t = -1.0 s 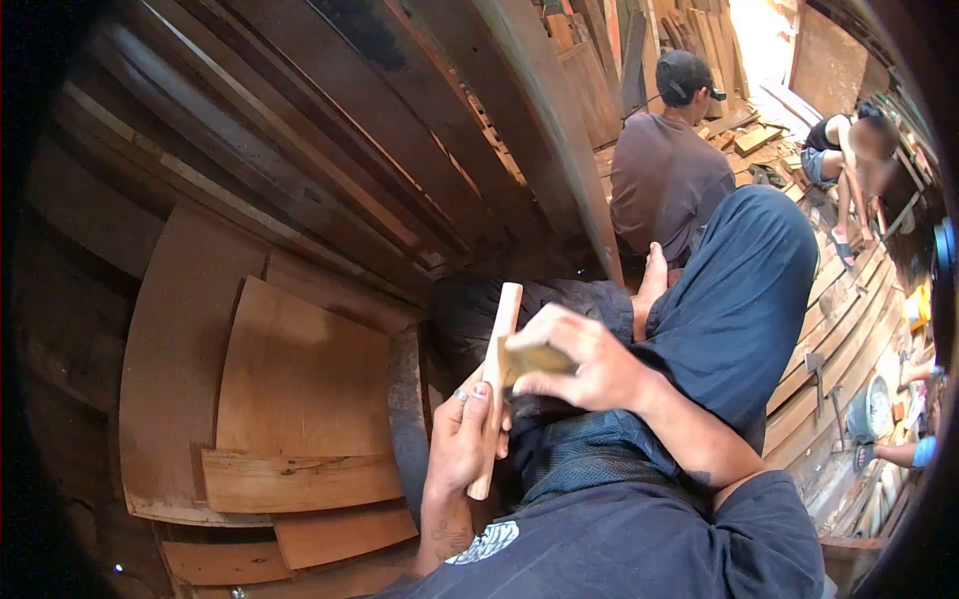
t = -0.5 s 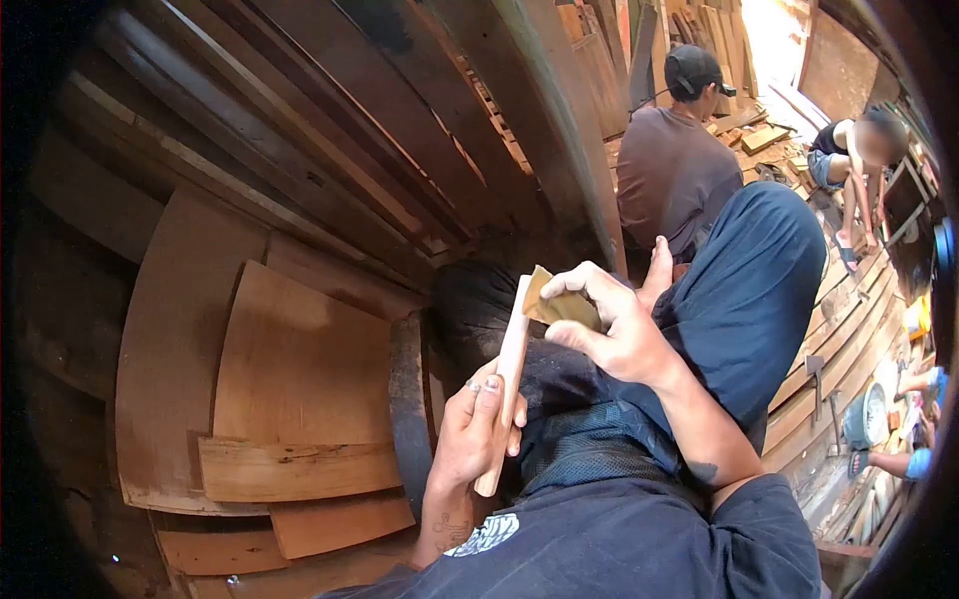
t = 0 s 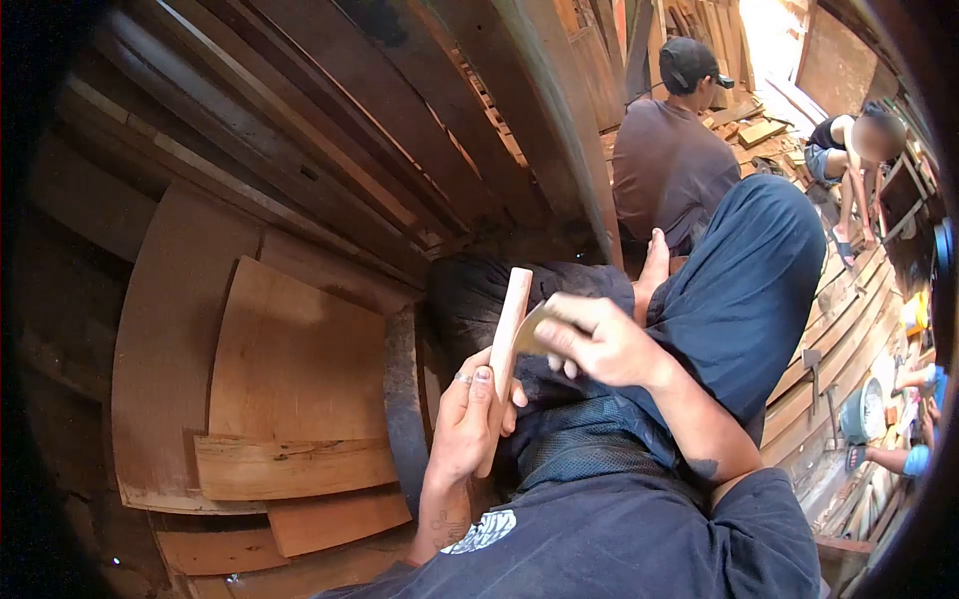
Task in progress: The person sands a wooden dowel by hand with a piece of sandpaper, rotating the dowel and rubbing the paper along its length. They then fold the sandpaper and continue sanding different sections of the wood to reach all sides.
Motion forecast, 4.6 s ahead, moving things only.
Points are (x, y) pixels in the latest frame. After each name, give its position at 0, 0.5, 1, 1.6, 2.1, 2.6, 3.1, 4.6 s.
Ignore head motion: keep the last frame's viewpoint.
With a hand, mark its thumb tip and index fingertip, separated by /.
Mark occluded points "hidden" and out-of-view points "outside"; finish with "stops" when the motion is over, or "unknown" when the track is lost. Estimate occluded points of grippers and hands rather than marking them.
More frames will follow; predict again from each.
pale wooden dowel: (501, 371) (506, 375) (516, 380) (515, 383) (506, 383) (517, 386) (503, 386) (518, 390)
folded brown sandpaper: (536, 332) (543, 342) (567, 303) (570, 296) (541, 350) (572, 292) (547, 334) (564, 308)
left hand: (483, 366)/(508, 346) (491, 368)/(514, 353) (498, 375)/(524, 359) (506, 377)/(521, 364) (497, 375)/(516, 363) (507, 379)/(524, 367) (507, 382)/(512, 362) (511, 382)/(530, 363)
right hand: (536, 335)/(527, 341) (527, 337)/(537, 342) (545, 309)/(547, 314) (547, 294)/(556, 297) (514, 370)/(519, 343) (542, 306)/(546, 301) (521, 350)/(533, 343) (531, 327)/(537, 316)

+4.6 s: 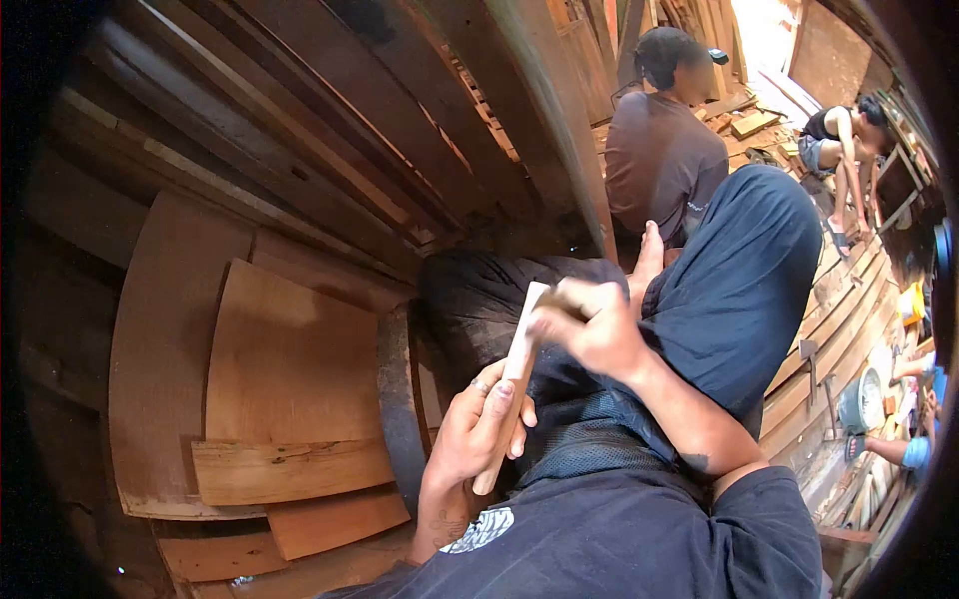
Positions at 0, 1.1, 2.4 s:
folded brown sandpaper: (557, 304) (532, 348) (541, 327)
right hand: (525, 323)/(530, 312) (515, 347)/(520, 350) (518, 337)/(526, 333)

